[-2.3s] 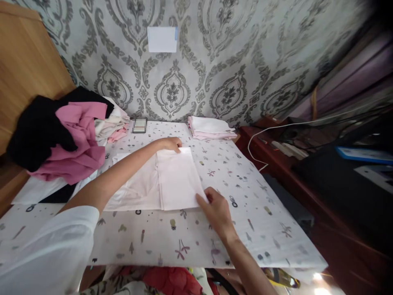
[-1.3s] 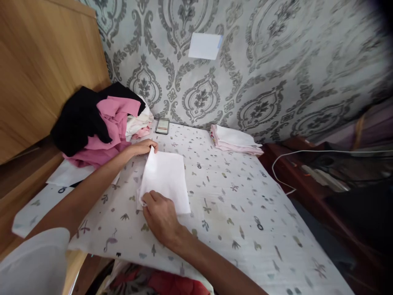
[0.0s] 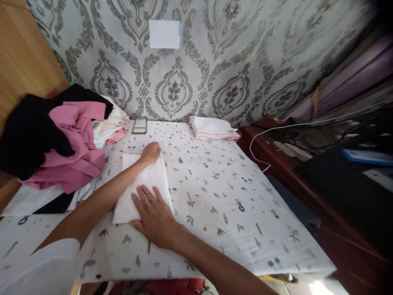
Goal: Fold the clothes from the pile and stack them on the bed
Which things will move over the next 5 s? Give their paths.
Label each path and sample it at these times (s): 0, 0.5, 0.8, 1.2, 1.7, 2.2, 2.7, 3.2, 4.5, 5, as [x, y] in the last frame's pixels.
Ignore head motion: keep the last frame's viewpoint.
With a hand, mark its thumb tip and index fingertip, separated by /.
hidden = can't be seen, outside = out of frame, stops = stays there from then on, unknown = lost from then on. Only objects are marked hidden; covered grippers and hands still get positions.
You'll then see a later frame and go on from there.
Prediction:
pale pinkish-white garment: [142, 184] [142, 184] [142, 184] [142, 184] [145, 190] [171, 172] [224, 112] [218, 120] [217, 123] [217, 123]
white printed T-shirt with black sleeves: [40, 202] [40, 202] [40, 202] [40, 202] [40, 202] [40, 202] hidden hidden [8, 215] [68, 209]
left hand: [160, 149]/[160, 152] [151, 163]/[152, 162] [151, 164]/[153, 163] [147, 161]/[149, 158] [144, 159]/[145, 157] [154, 164]/[153, 160] [203, 113]/[200, 105] [203, 127]/[199, 121] [64, 205]/[67, 206] unknown
right hand: [128, 220]/[132, 194] [176, 214]/[177, 211] [176, 214]/[172, 219] [174, 208]/[173, 209] [172, 195]/[179, 197] [187, 185]/[187, 180] [240, 119]/[241, 116] [234, 127]/[234, 124] [179, 184]/[174, 177] [179, 182]/[175, 178]

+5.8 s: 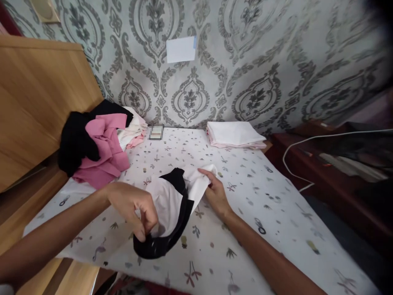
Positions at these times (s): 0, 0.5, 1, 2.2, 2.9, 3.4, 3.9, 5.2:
white printed T-shirt with black sleeves: [173, 203] [185, 206] [185, 176] [216, 158] [203, 168] [200, 171] [206, 190] [198, 204]
left hand: [142, 239]/[139, 225] [169, 192]/[178, 196] [131, 163]/[136, 160] [124, 133]/[125, 130] [176, 168]/[176, 162] unknown
right hand: [202, 184]/[197, 171] [202, 179]/[196, 168] [243, 196]/[241, 183] unknown

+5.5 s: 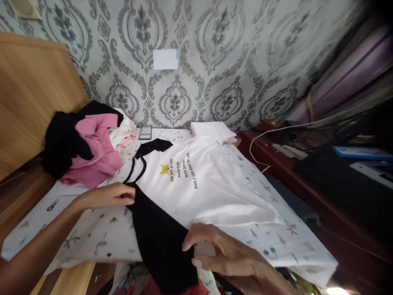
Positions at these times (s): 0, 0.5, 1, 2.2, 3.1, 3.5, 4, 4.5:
white printed T-shirt with black sleeves: [193, 184] [190, 187] [187, 183] [190, 183] [190, 196] [190, 196] [193, 189] [191, 187]
left hand: [135, 198]/[130, 204] [142, 154]/[137, 157] [136, 146]/[132, 147] [122, 230]/[132, 236] [153, 204]/[157, 207] [163, 162]/[163, 157] [155, 148]/[153, 151] [149, 137]/[150, 133]
right hand: [193, 257]/[186, 249] [243, 179]/[247, 178] [261, 198]/[265, 202] [262, 210]/[263, 207] [237, 199]/[233, 191] [196, 161]/[192, 156] [212, 145]/[210, 142] [196, 148]/[195, 143]

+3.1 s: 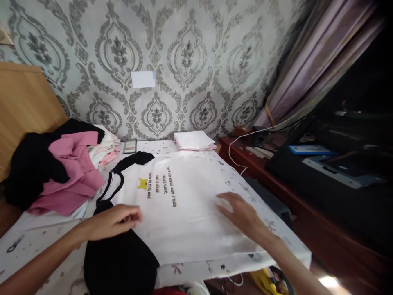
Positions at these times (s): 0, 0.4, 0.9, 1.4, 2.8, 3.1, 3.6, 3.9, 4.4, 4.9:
white printed T-shirt with black sleeves: [175, 209] [175, 209] [179, 200] [177, 197] [179, 198] [176, 199] [177, 202] stops
left hand: [134, 223]/[139, 226] [147, 175]/[148, 170] [140, 162]/[138, 165] [133, 152]/[133, 147] [120, 163]/[117, 164] [119, 163]/[117, 167] [135, 166]/[133, 161] [162, 191]/[161, 180] [165, 206]/[166, 191] [196, 275]/[207, 248]
right hand: [218, 204]/[215, 197] [179, 171]/[176, 167] [194, 154]/[193, 151] [180, 158]/[178, 154] [182, 161]/[180, 157] [185, 160]/[183, 155] [198, 158]/[198, 155] [180, 190]/[181, 179] [222, 206]/[219, 191] [234, 228]/[224, 209]

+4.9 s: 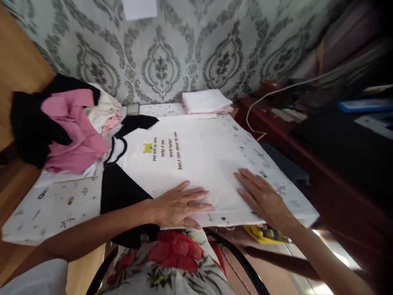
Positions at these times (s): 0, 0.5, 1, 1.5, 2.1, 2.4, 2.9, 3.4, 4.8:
white printed T-shirt with black sleeves: [178, 168] [178, 168] [178, 168] [185, 162] [185, 158] [184, 157] [184, 163] [184, 168] [173, 158]
left hand: [198, 224]/[210, 205] [136, 171]/[137, 160] [132, 135]/[135, 132] [134, 116]/[136, 118] [136, 102]/[135, 104] [135, 96]/[134, 98] [134, 134]/[137, 134] [136, 144]/[133, 148] [137, 141]/[138, 139]
right hand: [240, 190]/[232, 173] [240, 188]/[233, 173] [204, 131]/[200, 127] [211, 115]/[208, 118] [200, 119]/[202, 114] [209, 114]/[206, 115] [217, 120]/[214, 121] [217, 124]/[215, 126] [148, 129]/[137, 126]

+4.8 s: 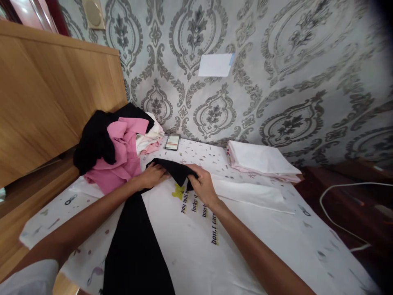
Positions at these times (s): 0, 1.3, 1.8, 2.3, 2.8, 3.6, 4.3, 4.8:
white printed T-shirt with black sleeves: [212, 229] [214, 248] [214, 247] [211, 256] [205, 244] [209, 250] [209, 250] [206, 242]
left hand: [169, 177]/[169, 173] [157, 169]/[157, 163] [161, 206]/[164, 201] [155, 200]/[157, 200] [200, 209]/[199, 205] [185, 195]/[191, 198] [206, 194]/[206, 199] [200, 184]/[202, 178]
right hand: [190, 175]/[178, 167] [166, 205]/[161, 198] [178, 210]/[177, 199] [187, 215]/[178, 207] [294, 213]/[294, 215] [308, 235]/[304, 233] [310, 230]/[303, 219] [206, 187]/[205, 176]

